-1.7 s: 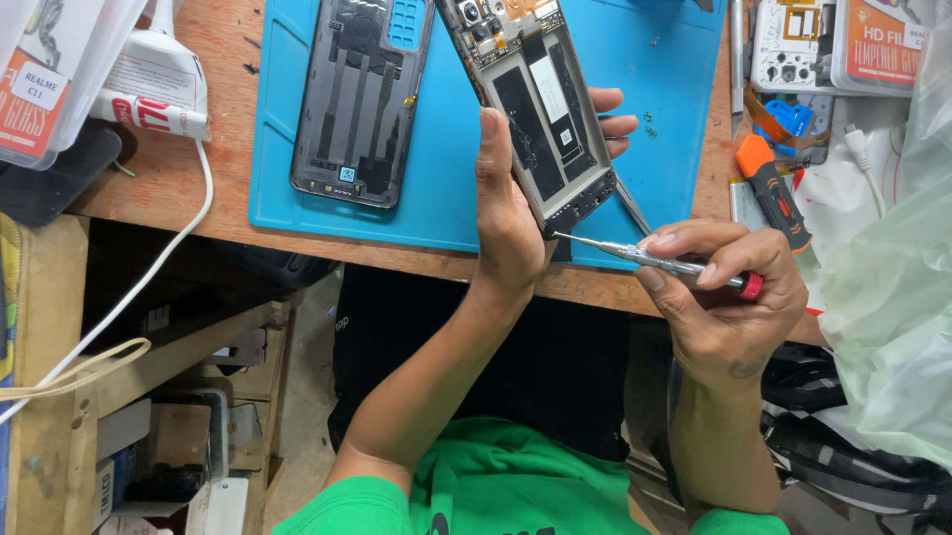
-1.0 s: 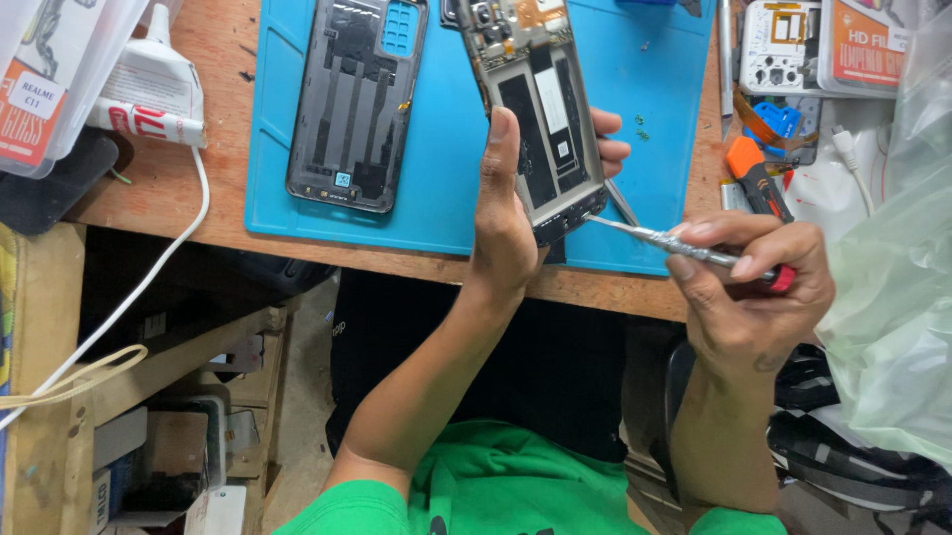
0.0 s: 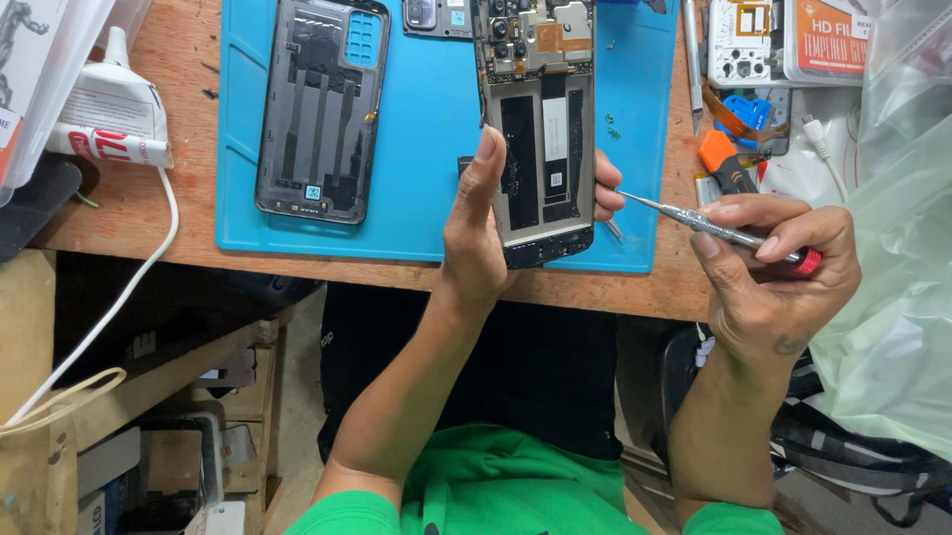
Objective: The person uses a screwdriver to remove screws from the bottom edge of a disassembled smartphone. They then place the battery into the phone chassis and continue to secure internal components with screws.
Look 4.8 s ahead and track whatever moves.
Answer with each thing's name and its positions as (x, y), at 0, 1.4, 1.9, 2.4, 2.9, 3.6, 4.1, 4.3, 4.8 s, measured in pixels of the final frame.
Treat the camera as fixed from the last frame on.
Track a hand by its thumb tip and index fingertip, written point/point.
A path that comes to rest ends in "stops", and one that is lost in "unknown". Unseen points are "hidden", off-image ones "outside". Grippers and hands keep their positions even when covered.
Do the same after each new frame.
silver screwdriver with red cap: (718, 230) (715, 232) (703, 261) (632, 303) (622, 307) (609, 314) (606, 314) stops
left hand: (489, 144)/(589, 148) (493, 148)/(592, 145) (476, 147)/(590, 147) (483, 162)/(591, 137) (473, 169)/(568, 124) (473, 158)/(582, 150) (461, 159)/(564, 128) (468, 160)/(573, 140) (475, 162)/(582, 140)
right hand: (701, 232)/(769, 244) (696, 229)/(762, 243) (690, 255)/(753, 268) (618, 300)/(682, 298) (614, 315)/(665, 272) (595, 297)/(639, 271) (611, 293)/(628, 260) (593, 308)/(630, 278) (593, 286)/(618, 265)

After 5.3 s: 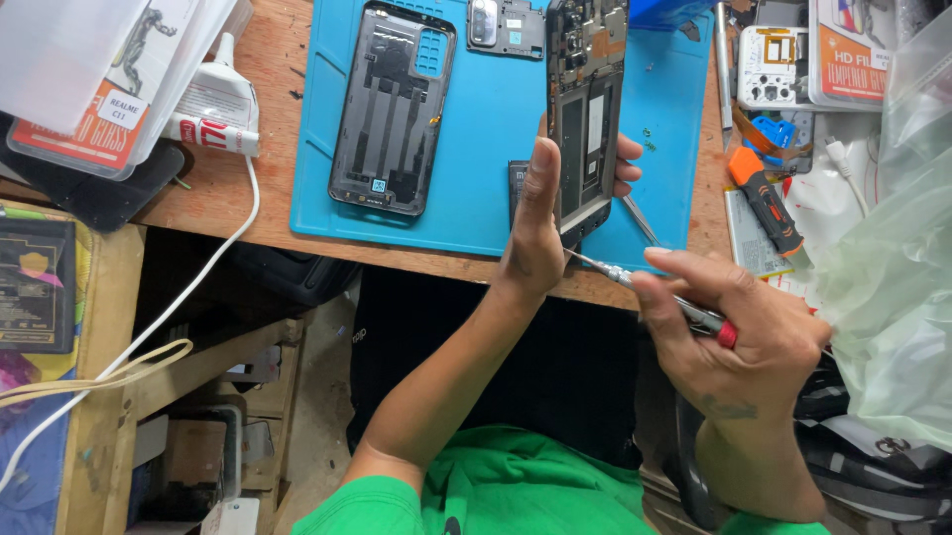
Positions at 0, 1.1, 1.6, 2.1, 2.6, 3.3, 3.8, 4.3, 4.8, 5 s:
opened smartphone chassis: (585, 111) (589, 160) (575, 335) (577, 375) (567, 370) (588, 380) (592, 383) (595, 387) (583, 373) (573, 376)
silver screwdriver with red cap: (652, 293) (714, 218) (684, 247) stops
left hand: (539, 153)/(623, 143) (612, 220)/(636, 180) (577, 371)/(577, 319) (571, 422)/(579, 346) (579, 395)/(574, 342) (574, 430)/(589, 372) (578, 425)/(590, 376) (574, 429)/(594, 386) (587, 402)/(586, 380) (583, 392)/(584, 373)
right hand: (634, 274)/(674, 244) (710, 225)/(725, 223) (632, 335)/(658, 305) (603, 348)/(618, 344) (624, 424)/(645, 422) (606, 361)/(626, 362) (614, 372)/(675, 328) (623, 382)/(643, 309) (609, 366)/(627, 314) (596, 370)/(611, 321)

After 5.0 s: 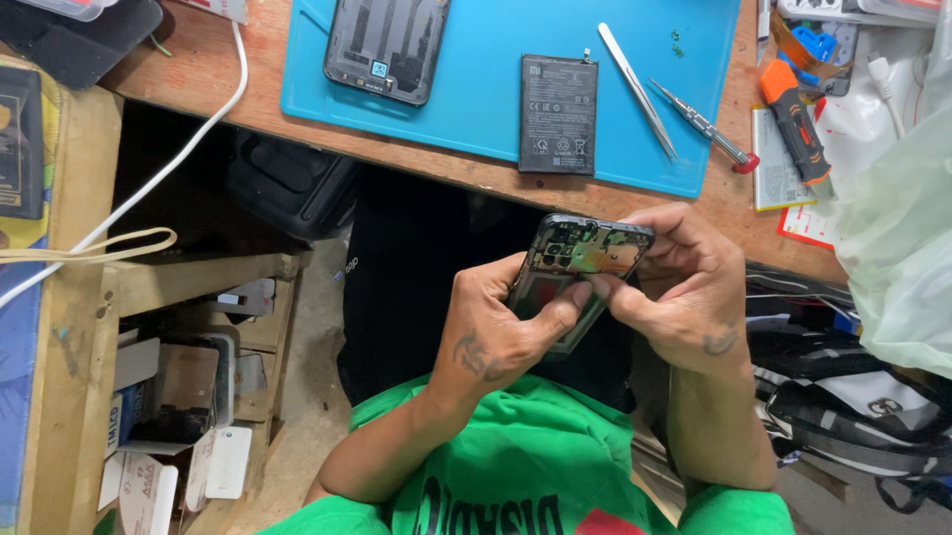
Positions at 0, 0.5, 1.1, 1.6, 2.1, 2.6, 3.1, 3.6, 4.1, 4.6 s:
opened smartphone chassis: (574, 282) (571, 286) (565, 283) (561, 283) (563, 279) (566, 275) (571, 274) (569, 274) (565, 268) (562, 265)
left hand: (584, 294)/(587, 277) (572, 301)/(577, 287) (566, 294)/(566, 279) (562, 299)/(560, 284) (566, 274)/(566, 275) (564, 305)/(572, 253) (573, 327)/(579, 253) (578, 334)/(576, 245) (574, 300)/(571, 236) (569, 296)/(567, 237)
right hand: (598, 281)/(620, 226) (597, 287)/(617, 235) (591, 285)/(608, 235) (589, 287)/(603, 236) (592, 264)/(604, 214) (590, 243)/(603, 185) (598, 242)/(611, 183) (619, 283)/(614, 187) (588, 324)/(610, 200) (579, 317)/(609, 203)

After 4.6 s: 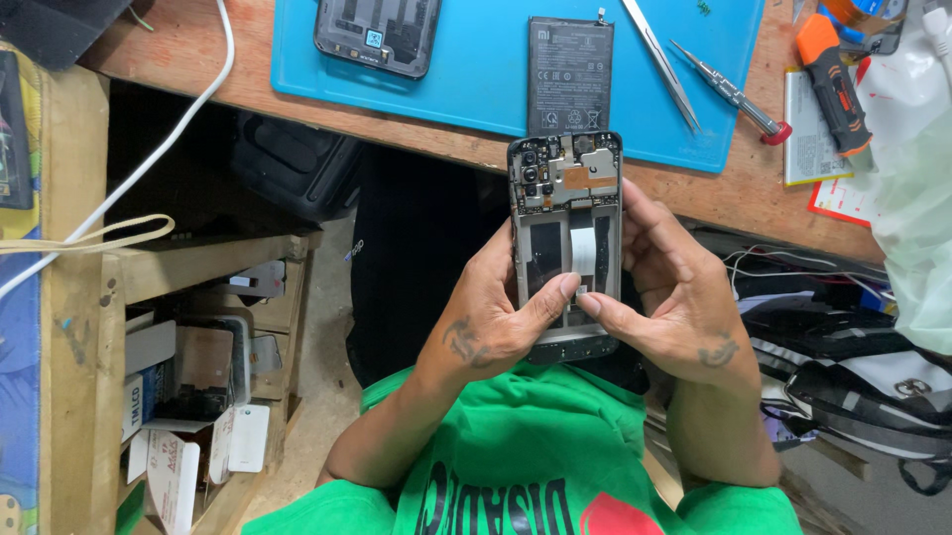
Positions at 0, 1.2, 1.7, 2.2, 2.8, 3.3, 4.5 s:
opened smartphone chassis: (567, 247) (567, 263) (578, 271) (575, 270) (565, 275) (569, 275) (574, 280)
left hand: (574, 281)/(573, 217) (572, 286)/(574, 239) (578, 299)/(581, 253) (578, 295)/(575, 254) (569, 260)/(579, 254) (580, 268)/(580, 254) (583, 336)/(575, 255)
right hand: (584, 302)/(618, 180) (583, 261)/(608, 231) (585, 258)/(599, 225) (590, 262)/(594, 219) (587, 274)/(598, 241) (617, 235)/(624, 208) (621, 225)/(626, 208)

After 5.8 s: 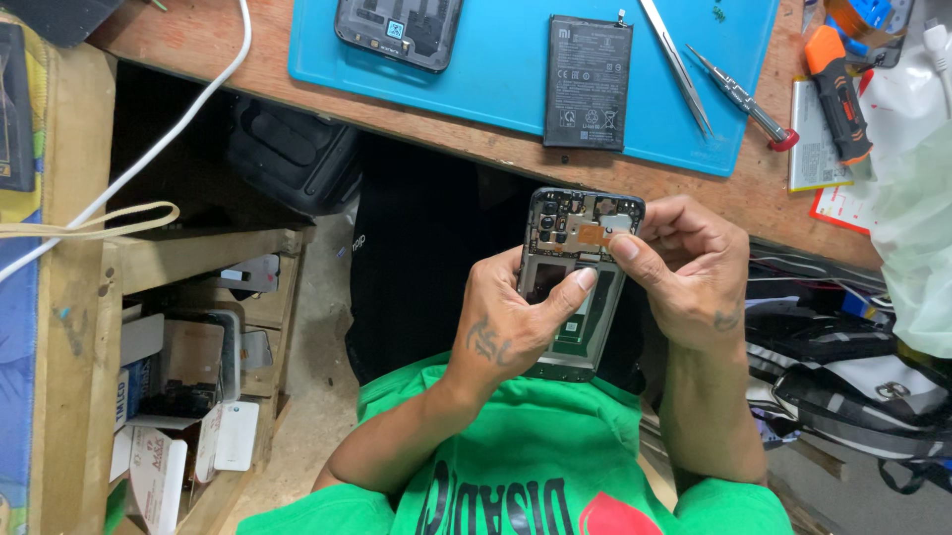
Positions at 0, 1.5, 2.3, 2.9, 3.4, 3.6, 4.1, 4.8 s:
opened smartphone chassis: (577, 281) (576, 272) (564, 265) (566, 262) (472, 237) (455, 229) (461, 215) (512, 228)
black phone battery: (586, 83) (586, 83) (586, 83) (586, 83) (586, 83) (579, 75) (599, 90) (529, 265)
left hand: (591, 277)/(590, 272) (584, 307)/(568, 277) (570, 269)/(556, 275) (568, 283)/(552, 283) (495, 256)/(484, 239) (481, 248)/(467, 231) (479, 234)/(470, 223) (518, 261)/(513, 243)
right hand: (620, 241)/(629, 223) (624, 227)/(630, 211) (587, 269)/(611, 208) (583, 254)/(605, 203) (580, 133)/(656, 88) (550, 114)/(638, 39) (624, 103)/(636, 94) (558, 283)/(566, 248)

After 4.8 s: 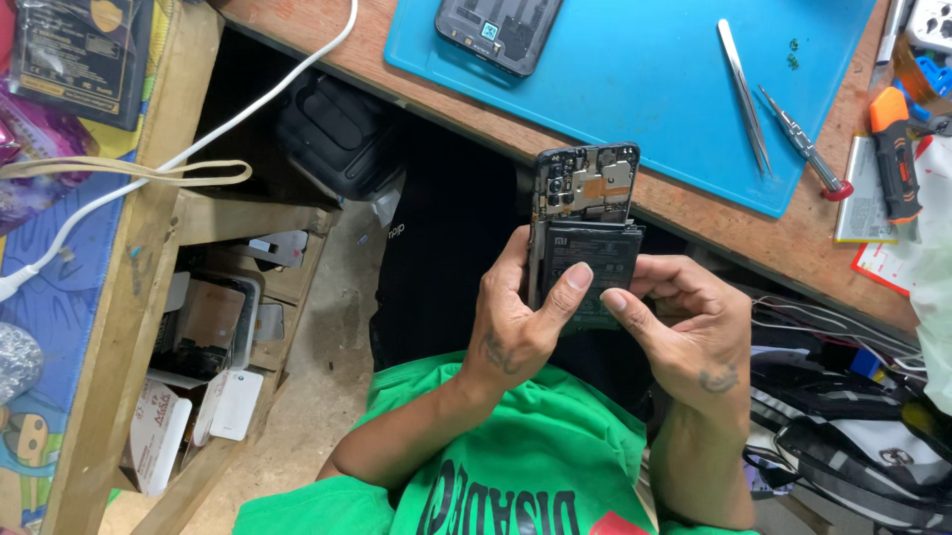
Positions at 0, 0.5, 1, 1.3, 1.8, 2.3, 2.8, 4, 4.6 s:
opened smartphone chassis: (583, 238) (589, 243) (591, 247) (606, 261) (624, 286) (632, 288) (630, 288) (620, 284) (619, 289)
black phone battery: (591, 276) (588, 278) (587, 282) (593, 292) (606, 315) stops
left hand: (587, 270)/(579, 252) (593, 266)/(584, 254) (597, 273)/(588, 259) (603, 287)/(594, 278) (616, 317)/(606, 299) (621, 321)/(619, 297) (621, 322)/(620, 296) (614, 309)/(606, 297) (609, 319)/(610, 291)
right hand: (610, 299)/(623, 265) (599, 297)/(627, 264) (597, 300)/(632, 270) (636, 292)/(666, 262) (653, 295)/(660, 263) (660, 298)/(684, 278) (654, 299)/(685, 285) (636, 282)/(638, 242) (639, 273)/(637, 236)

